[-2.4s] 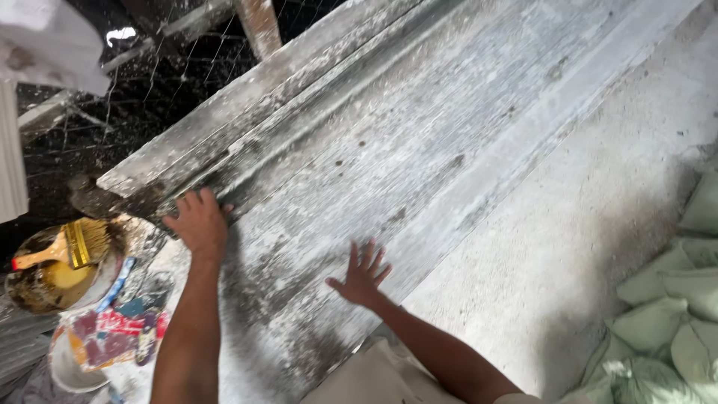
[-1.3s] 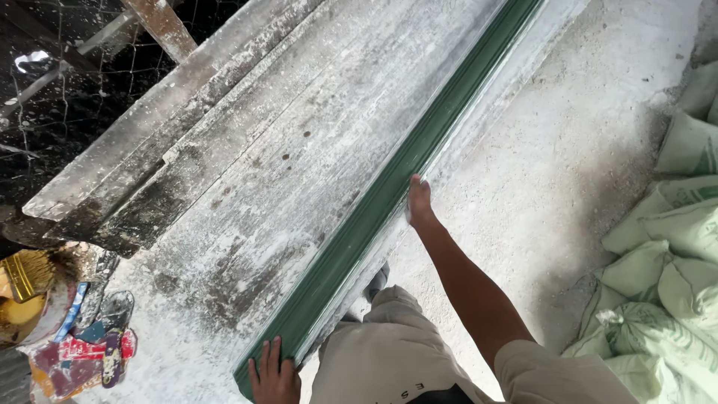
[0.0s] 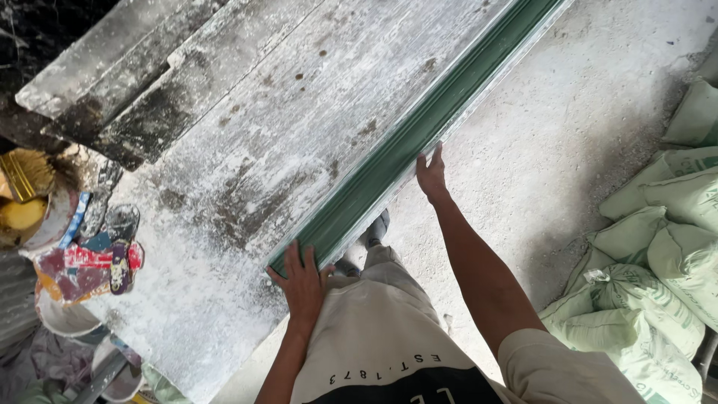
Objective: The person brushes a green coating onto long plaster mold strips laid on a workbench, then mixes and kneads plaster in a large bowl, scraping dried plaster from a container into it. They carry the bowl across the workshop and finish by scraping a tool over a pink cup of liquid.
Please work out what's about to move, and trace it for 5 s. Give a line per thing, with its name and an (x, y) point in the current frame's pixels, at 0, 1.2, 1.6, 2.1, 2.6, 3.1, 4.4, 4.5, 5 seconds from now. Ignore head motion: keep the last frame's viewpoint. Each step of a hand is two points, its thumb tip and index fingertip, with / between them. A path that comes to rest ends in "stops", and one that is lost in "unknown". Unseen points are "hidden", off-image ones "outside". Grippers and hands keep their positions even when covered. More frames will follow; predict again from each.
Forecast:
dark green long mold strip: (421, 129) (436, 108) (484, 43) stops
olive green long mold strip: (213, 73) (213, 73) (213, 73) outside outside outside (363, 58) (374, 57) (383, 75)
left hand: (334, 264)/(310, 245) (275, 250)/(280, 276) (216, 146)/(197, 132) (160, 47)/(126, 41) (147, 58)/(138, 57) (99, 39)/(92, 40) (291, 173)/(287, 173) (292, 184)/(290, 186) (265, 245)/(257, 243)
right hand: (416, 144)/(442, 130) (417, 141)/(442, 120) (446, 115)/(439, 132) (391, 76)/(385, 73) (290, 44)/(285, 49) (303, 42)/(300, 50) outside/(404, 13) outside/(416, 19) (391, 82)/(396, 97)

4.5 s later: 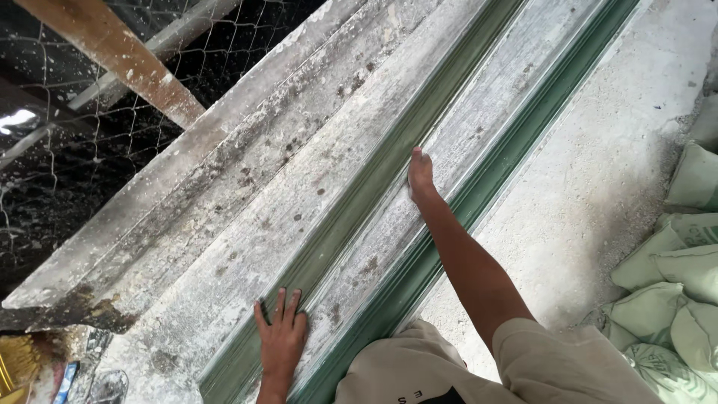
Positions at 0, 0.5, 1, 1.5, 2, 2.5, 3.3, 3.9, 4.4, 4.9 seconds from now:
olive green long mold strip: (376, 185) (385, 196) (393, 190) (389, 193) (387, 189) (376, 202) (380, 212) stops
wooden paintbrush with black and red handle tip: (11, 368) (11, 368) (11, 368) (11, 368) (11, 368) (11, 368) outside outside outside outside
left hand: (299, 319)/(296, 324) (271, 380)/(262, 380) (318, 327)/(308, 330) (324, 319)/(310, 319) (232, 366)/(233, 387) (240, 359)/(242, 373) outside outside/(1, 346) outside outside
right hand: (416, 134)/(414, 143) (394, 204)/(400, 209) (435, 156)/(431, 168) (424, 160)/(431, 175) (355, 259)/(358, 233) (323, 284)/(330, 253) (198, 381)/(205, 369) (232, 394)/(233, 391) (259, 376)/(259, 370) (330, 355)/(325, 343)

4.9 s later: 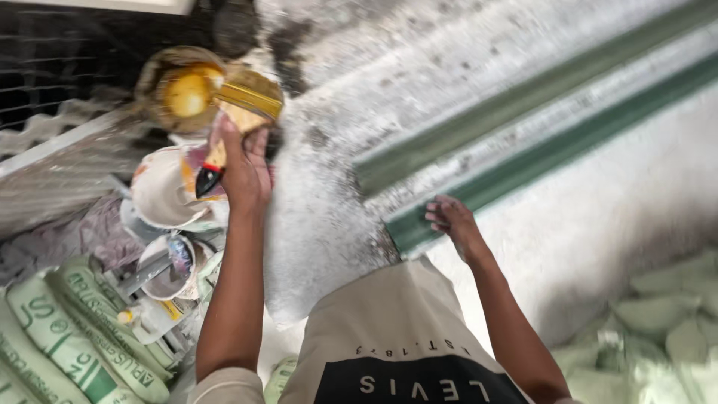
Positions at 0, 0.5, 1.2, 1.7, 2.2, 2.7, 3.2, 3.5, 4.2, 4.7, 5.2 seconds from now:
wooden paintbrush with black and red handle tip: (236, 123) (480, 221) outside outside outside outside outside outside outside outside (639, 33)
left hand: (226, 124)/(221, 109) (479, 233)/(493, 227) outside outside outside outside outside outside outside outside (621, 71)/(632, 56)
right hand: (446, 201)/(437, 195) (528, 246)/(515, 236) (694, 213)/(676, 203) outside outside outside outside outside outside outside/(694, 34) (596, 89)/(579, 90)

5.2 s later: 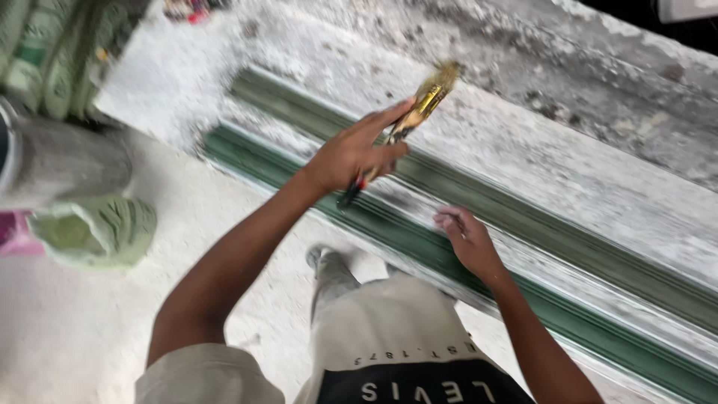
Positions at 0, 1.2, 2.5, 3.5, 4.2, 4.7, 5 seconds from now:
wooden paintbrush with black and red handle tip: (408, 121) (282, 173) (483, 285) outside outside outside outside
left hand: (397, 159)/(404, 148) (279, 182)/(296, 176) (469, 288)/(475, 273) outside outside outside outside
right hand: (450, 222)/(443, 212) (362, 251)/(370, 244) outside/(465, 397) outside outside outside outside

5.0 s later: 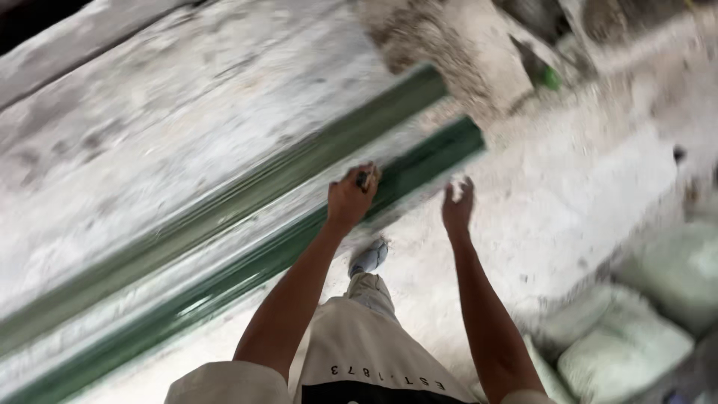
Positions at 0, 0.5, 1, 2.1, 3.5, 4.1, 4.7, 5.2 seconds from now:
wooden paintbrush with black and red handle tip: (367, 177) (179, 280) (9, 380) outside outside (81, 312) (252, 222) (369, 155)
left hand: (375, 175)/(370, 165) (176, 285)/(173, 273) (9, 391)/outside outside outside (79, 325)/(93, 300) (247, 230)/(260, 216) (367, 160)/(382, 148)
right hand: (447, 176)/(467, 164) (262, 251)/(262, 228) (79, 353)/(76, 341) outside outside outside (305, 310)/(303, 300) (462, 179)/(467, 172)

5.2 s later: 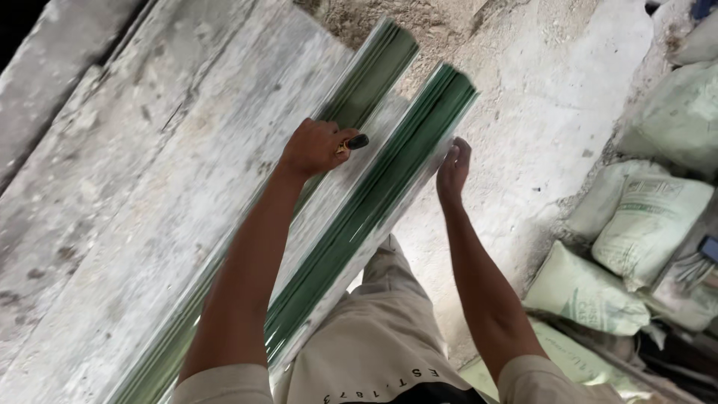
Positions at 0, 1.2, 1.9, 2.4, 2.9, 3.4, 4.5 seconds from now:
wooden paintbrush with black and red handle tip: (349, 145) (322, 92) (104, 376) outside outside outside outside
left hand: (349, 152)/(359, 132) (339, 86)/(326, 66) (110, 380)/(99, 372) outside outside outside outside
right hand: (456, 133)/(458, 122) (464, 108)/(445, 108) (271, 248)/(267, 227) outside/(109, 400) outside outside outside

